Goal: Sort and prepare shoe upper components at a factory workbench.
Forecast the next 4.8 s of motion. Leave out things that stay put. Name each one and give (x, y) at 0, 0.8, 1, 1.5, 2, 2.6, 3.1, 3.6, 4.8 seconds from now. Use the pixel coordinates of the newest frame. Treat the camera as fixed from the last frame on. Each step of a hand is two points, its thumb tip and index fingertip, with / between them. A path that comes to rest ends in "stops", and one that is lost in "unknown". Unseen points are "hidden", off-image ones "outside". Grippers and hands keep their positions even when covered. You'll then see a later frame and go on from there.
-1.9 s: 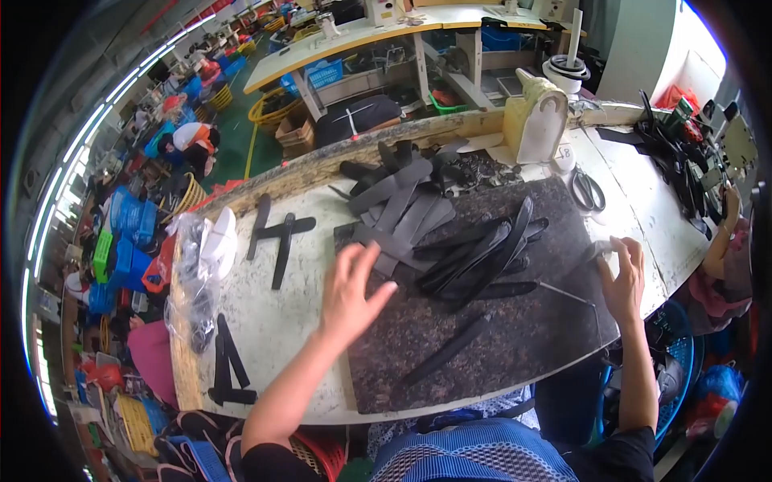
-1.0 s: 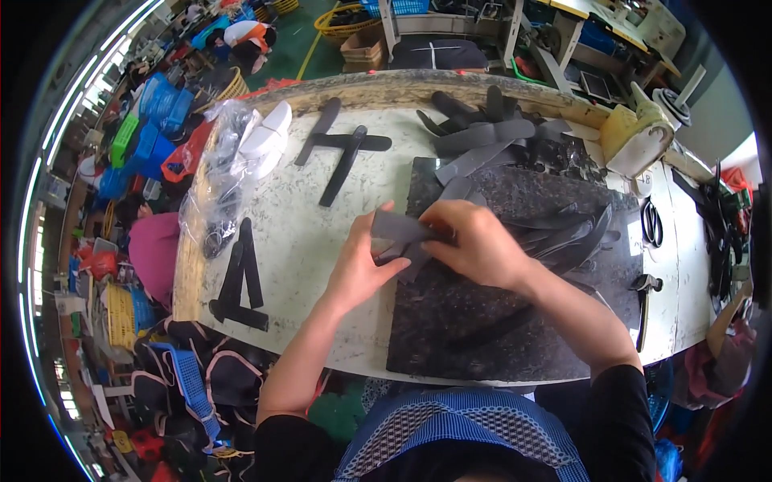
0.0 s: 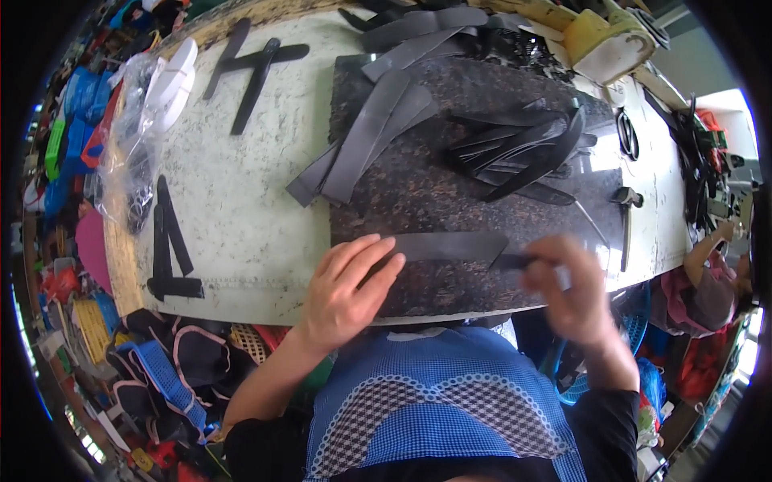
wide grey strip: (440, 247) (397, 255) (426, 254) (469, 253) (511, 226) stops
narrow black strip: (519, 261) (406, 249) (429, 248) (470, 247) (511, 225) stops
wide grey strip: (364, 136) (364, 136) (364, 136) (364, 136) (384, 133) (363, 155) (369, 144) (447, 265) (390, 283)
left hand: (387, 278)/(401, 259) (387, 291)/(388, 263) (387, 294)/(391, 257) (374, 247)/(361, 236) (363, 190)/(353, 158) (362, 173)/(357, 146) (366, 178)/(364, 156) (351, 186)/(350, 159) (390, 310)/(398, 295)
right hand: (527, 271)/(526, 257) (393, 255)/(423, 246) (480, 246)/(490, 250) (523, 247)/(538, 248) (457, 167)/(456, 141) (405, 164)/(390, 140) (401, 173)/(394, 157) (466, 267)/(463, 247) (412, 280)/(419, 268)

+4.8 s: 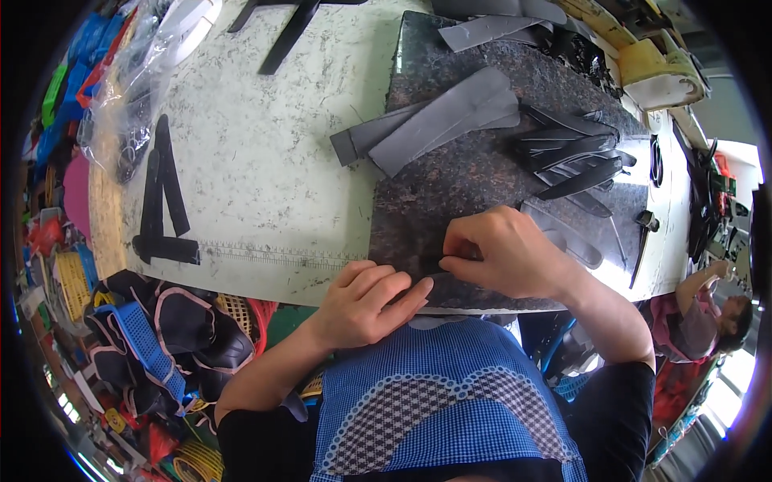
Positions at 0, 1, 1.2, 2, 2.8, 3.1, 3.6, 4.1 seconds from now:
wide grey strip: (428, 271) (484, 269) (490, 268) (604, 246) stops
narrow black strip: (434, 264) (483, 263) (490, 261) (602, 243) stops
wide grey strip: (440, 120) (440, 120) (440, 120) (439, 128) (448, 194) (468, 224) (497, 274) (453, 264)
narrow black strip: hidden hidden hidden hidden hidden hidden (570, 192) (458, 289)
wide grey strip: hidden hidden hidden hidden (435, 121) (427, 147) (436, 87) (436, 87)
left hand: (417, 298)/(430, 283) (427, 290)/(445, 268) (451, 270)/(444, 257) (424, 143)/(412, 117) (452, 192)/(452, 147) (444, 133)/(464, 101) (424, 221)/(452, 215) (410, 298)/(422, 280)
right hand: (448, 269)/(454, 257) (522, 265)/(530, 260) (530, 269)/(544, 265) (471, 126)/(465, 105) (464, 242)/(464, 222) (486, 315)/(490, 304) (587, 205)/(594, 194) (492, 289)/(497, 279)

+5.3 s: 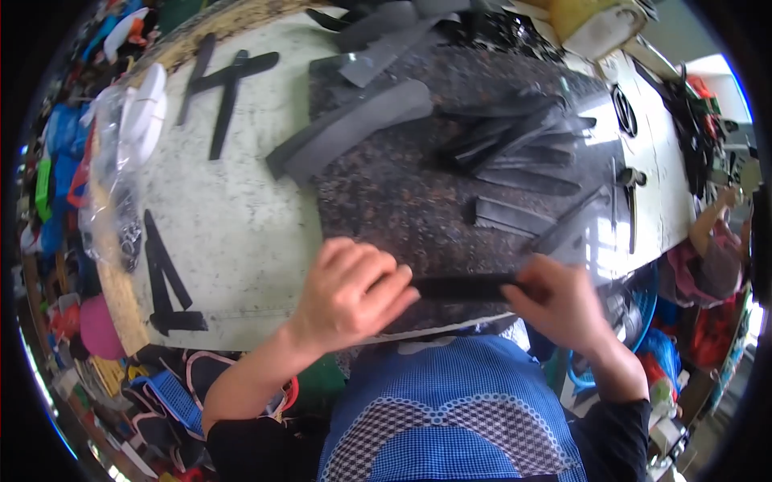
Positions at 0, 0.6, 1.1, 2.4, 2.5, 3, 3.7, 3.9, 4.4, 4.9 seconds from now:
wide grey strip: (464, 292) (488, 259) (510, 226) stops
narrow black strip: (464, 286) (487, 255) (510, 221) stops
wide grey strip: (356, 127) (377, 143) (455, 280) (453, 283) (453, 283) (407, 297) (446, 279) (445, 285) (547, 204) (547, 204)
narrow black strip: hidden hidden hidden (498, 132) (508, 133) (405, 291) (449, 286) (449, 280) (547, 200) (547, 200)
wide grey strip: hidden hidden (346, 123) (346, 123) (346, 123) (346, 123) (346, 123) (346, 123) (355, 116) (360, 112)
left hand: (408, 292)/(406, 275) (348, 180)/(341, 170) (415, 307)/(390, 300) (386, 323)/(395, 311) (388, 322)/(397, 308) (390, 321)/(400, 311) (394, 315)/(406, 305) (396, 311)/(417, 295) (325, 152)/(315, 132) (330, 139)/(320, 102)
right hand: (510, 296)/(525, 289) (422, 152)/(399, 117) (493, 275)/(511, 248) (520, 131)/(526, 120) (526, 129)/(533, 118) (420, 293)/(424, 279) (504, 280)/(509, 279) (499, 273)/(508, 273) (595, 199)/(618, 191) (369, 80)/(366, 74)

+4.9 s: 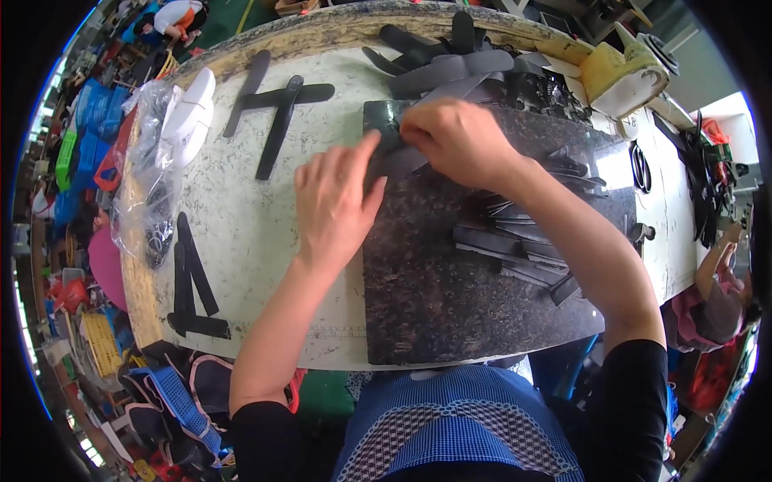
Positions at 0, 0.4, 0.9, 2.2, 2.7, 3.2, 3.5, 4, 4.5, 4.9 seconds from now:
wide grey strip: (404, 159) (460, 305) (464, 325) (427, 335) (457, 321) (552, 278) (558, 286) stops
narrow black strip: hidden hidden (527, 183) (430, 329) (458, 327) (553, 272) (557, 283) stops
wide grey strip: hidden (394, 173) (394, 173) (394, 173) (394, 173) (394, 173) (374, 160) (466, 309) (419, 331) (419, 331)
narrow black strip: hidden hidden hidden hidden hidden hidden (511, 162) (497, 167) (418, 323) (417, 324)
left hand: (374, 180)/(370, 145) (370, 182)/(314, 137) (426, 357)/(436, 339) (413, 350)/(420, 336) (404, 343)/(426, 332) (379, 227)/(377, 209) (346, 190)/(339, 175) (419, 331)/(426, 311) (403, 358)/(410, 345) (403, 364)/(406, 353)
right hand: (416, 132)/(414, 125) (497, 331)/(491, 311) (549, 189)/(552, 177) (434, 323)/(446, 313) (508, 329)/(513, 331) (598, 291)/(615, 289) (554, 192)/(561, 188) (517, 177)/(525, 165) (443, 329)/(442, 320) (436, 321)/(437, 311)

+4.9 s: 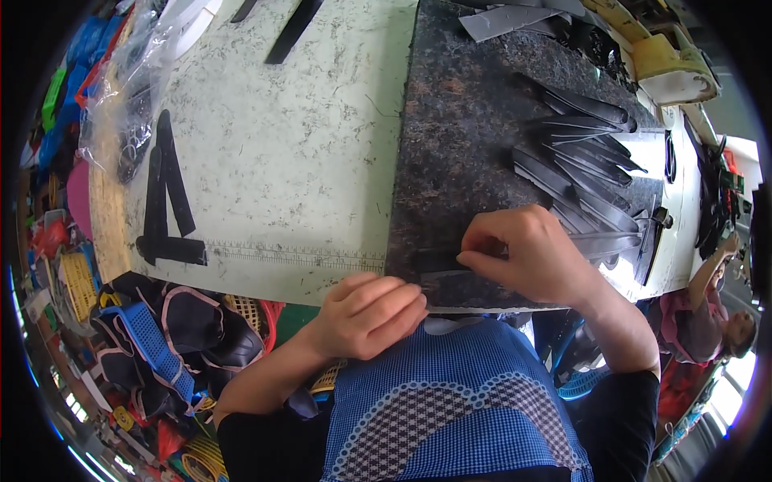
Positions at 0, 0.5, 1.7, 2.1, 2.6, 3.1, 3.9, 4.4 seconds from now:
wide grey strip: (444, 270) (477, 268) (579, 238) (591, 244) (598, 241) (610, 230) (607, 240) (592, 237)
narrow black strip: (446, 260) (484, 260) (587, 232) (595, 240) (601, 237) (611, 227) (600, 229) (593, 231)
thin metal awl: hidden hidden hidden (651, 226) (635, 241) (684, 293) (648, 290) (639, 259)
left hand: (420, 307)/(430, 294) (431, 308)/(438, 278) (525, 244)/(562, 216) (555, 263)/(583, 236) (560, 225)/(586, 215) (574, 213)/(599, 201) (582, 218)/(606, 193) (562, 199)/(586, 157)
right hand: (469, 259)/(472, 248) (542, 259)/(545, 255) (609, 251)/(625, 237) (632, 247)/(642, 238) (628, 267)/(640, 251) (690, 296)/(688, 294) (676, 286)/(657, 286) (643, 262)/(657, 231)

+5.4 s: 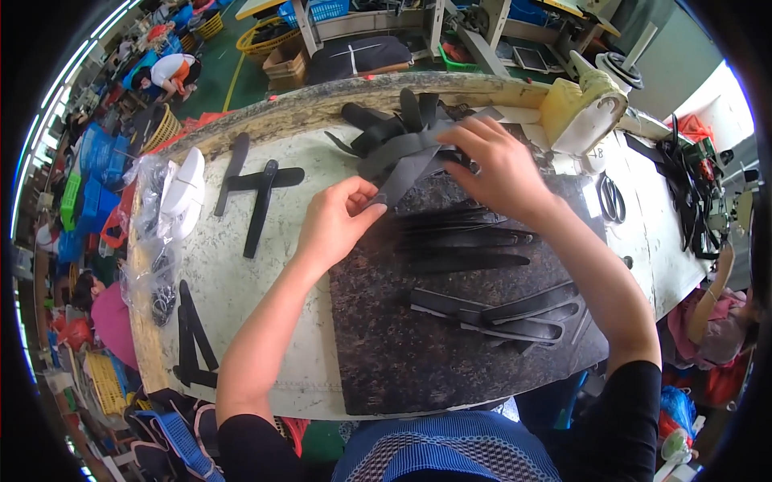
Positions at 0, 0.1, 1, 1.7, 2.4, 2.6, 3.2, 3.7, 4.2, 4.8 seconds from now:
wide grey strip: (404, 177) (384, 191) (339, 173) (433, 101) (408, 182) (379, 232) (364, 235) stops
seamed grey strip: hidden hidden hidden (448, 141) (460, 141) (496, 142) (394, 304) (428, 355) stops
two-tone grey strip: hidden hidden hidden (452, 86) (498, 78) (531, 114) (444, 359) (441, 378) (434, 382) (434, 382)
narrow black strip: hidden hidden hidden hidden hidden (472, 281) (472, 281) (472, 281) (454, 270) (391, 420)
left hand: (376, 209)/(371, 191) (366, 210)/(363, 195) (299, 184)/(309, 172) (432, 122)/(422, 115) (397, 210)/(397, 229) (342, 272)/(324, 267) (424, 406)/(425, 377) (402, 398)/(419, 387) (409, 342)/(419, 328) (390, 407)/(396, 393)
right hand: (451, 171)/(444, 141) (413, 159)/(397, 135) (419, 162)/(419, 144) (440, 104)/(442, 103) (463, 103)/(459, 109) (518, 104)/(511, 109) (440, 323)/(423, 305) (509, 327)/(514, 295) (471, 260)/(476, 252) (442, 413)/(428, 402)

